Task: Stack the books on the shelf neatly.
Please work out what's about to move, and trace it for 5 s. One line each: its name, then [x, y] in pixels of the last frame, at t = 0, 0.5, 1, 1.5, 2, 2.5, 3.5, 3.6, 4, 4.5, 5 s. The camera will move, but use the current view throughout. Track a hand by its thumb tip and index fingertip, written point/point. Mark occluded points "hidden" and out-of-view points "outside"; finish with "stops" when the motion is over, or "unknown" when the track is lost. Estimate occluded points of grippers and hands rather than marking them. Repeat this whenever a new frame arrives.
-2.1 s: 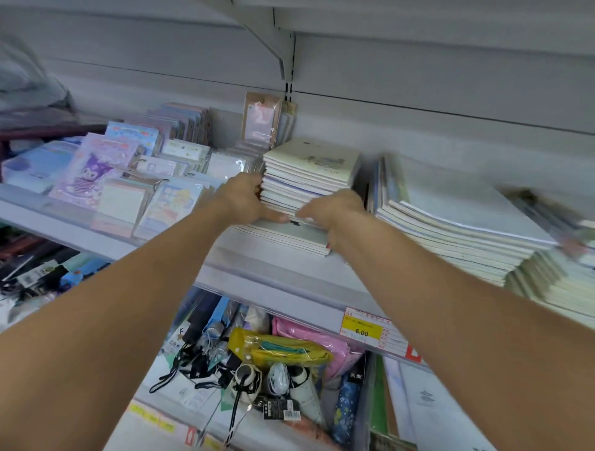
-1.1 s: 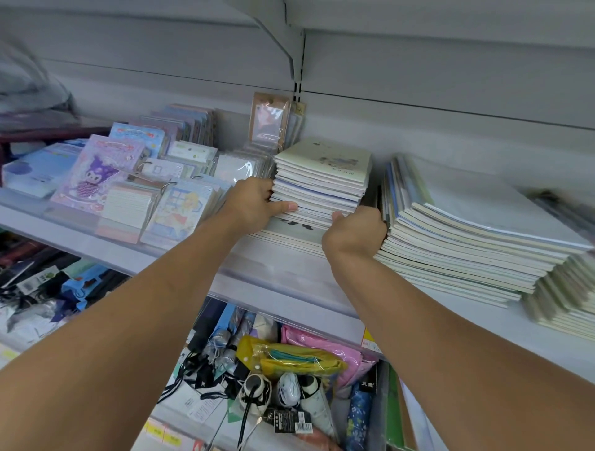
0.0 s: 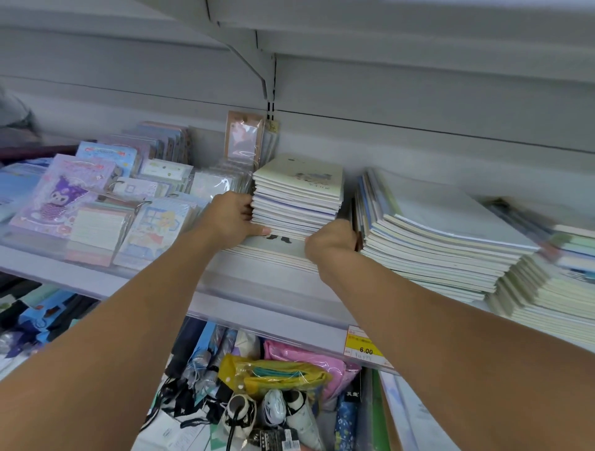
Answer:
left hand: [268, 236]/[268, 214] [264, 234]/[262, 213] [272, 218]/[268, 209] [269, 202]/[262, 211] [272, 187]/[266, 193] [271, 172]/[271, 163] [261, 153]/[278, 176] [285, 178]/[280, 189] [278, 233]/[267, 213] [277, 231]/[264, 209] [268, 259]/[231, 227]
right hand: [316, 230]/[324, 225] [311, 232]/[322, 233] [315, 214]/[322, 223] [323, 200]/[324, 209] [316, 196]/[328, 187] [325, 185]/[333, 174] [344, 171]/[329, 191] [318, 178]/[322, 205] [315, 240]/[318, 246] [312, 237]/[317, 244] [291, 266]/[344, 213]

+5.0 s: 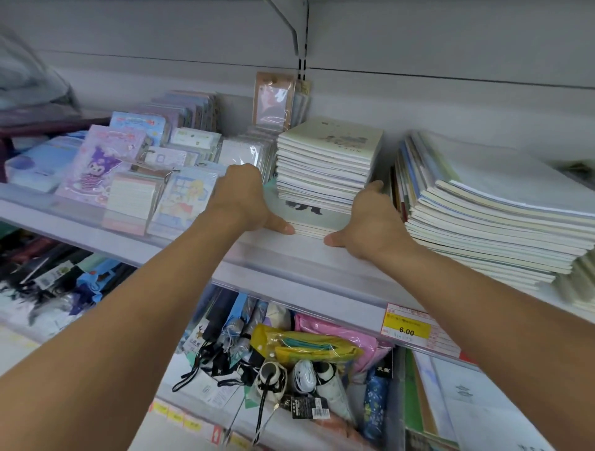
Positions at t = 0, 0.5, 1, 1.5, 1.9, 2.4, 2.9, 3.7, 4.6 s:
stack of large white notebooks: [491, 212] [491, 212] [486, 210] [464, 209] [454, 208] [451, 210] [443, 209] stops
left hand: [299, 231]/[260, 197] [302, 233]/[266, 192] [513, 202]/[452, 161] [444, 142]/[460, 159] [436, 166]/[447, 181] [426, 132]/[451, 170] [435, 123]/[443, 154] [429, 128]/[460, 171] [393, 260]/[392, 217]
right hand: [323, 239]/[383, 182] [324, 239]/[362, 202] outside [565, 126]/[547, 189] [556, 143]/[521, 184] [562, 136]/[510, 192] [564, 115]/[517, 172] [572, 115]/[510, 158] [505, 277]/[554, 188]

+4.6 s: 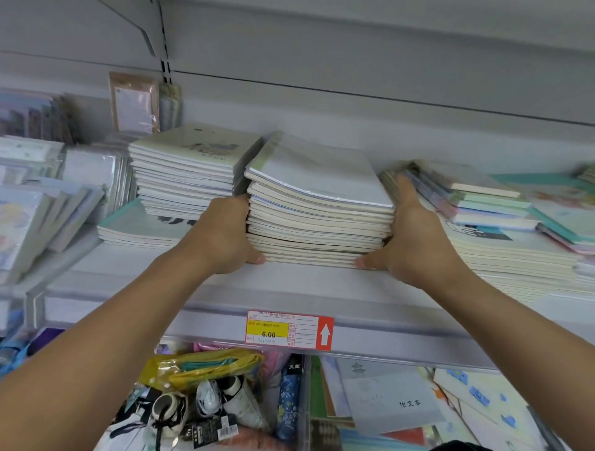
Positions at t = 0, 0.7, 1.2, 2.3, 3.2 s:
left hand: [266, 264]/[264, 222] [305, 210]/[280, 160] [298, 195]/[284, 158] [288, 178]/[274, 144] [265, 156]/[266, 152]
right hand: [356, 266]/[383, 185] [315, 223]/[309, 170] [314, 201]/[317, 168] [329, 202]/[356, 163] [368, 141]/[366, 159]

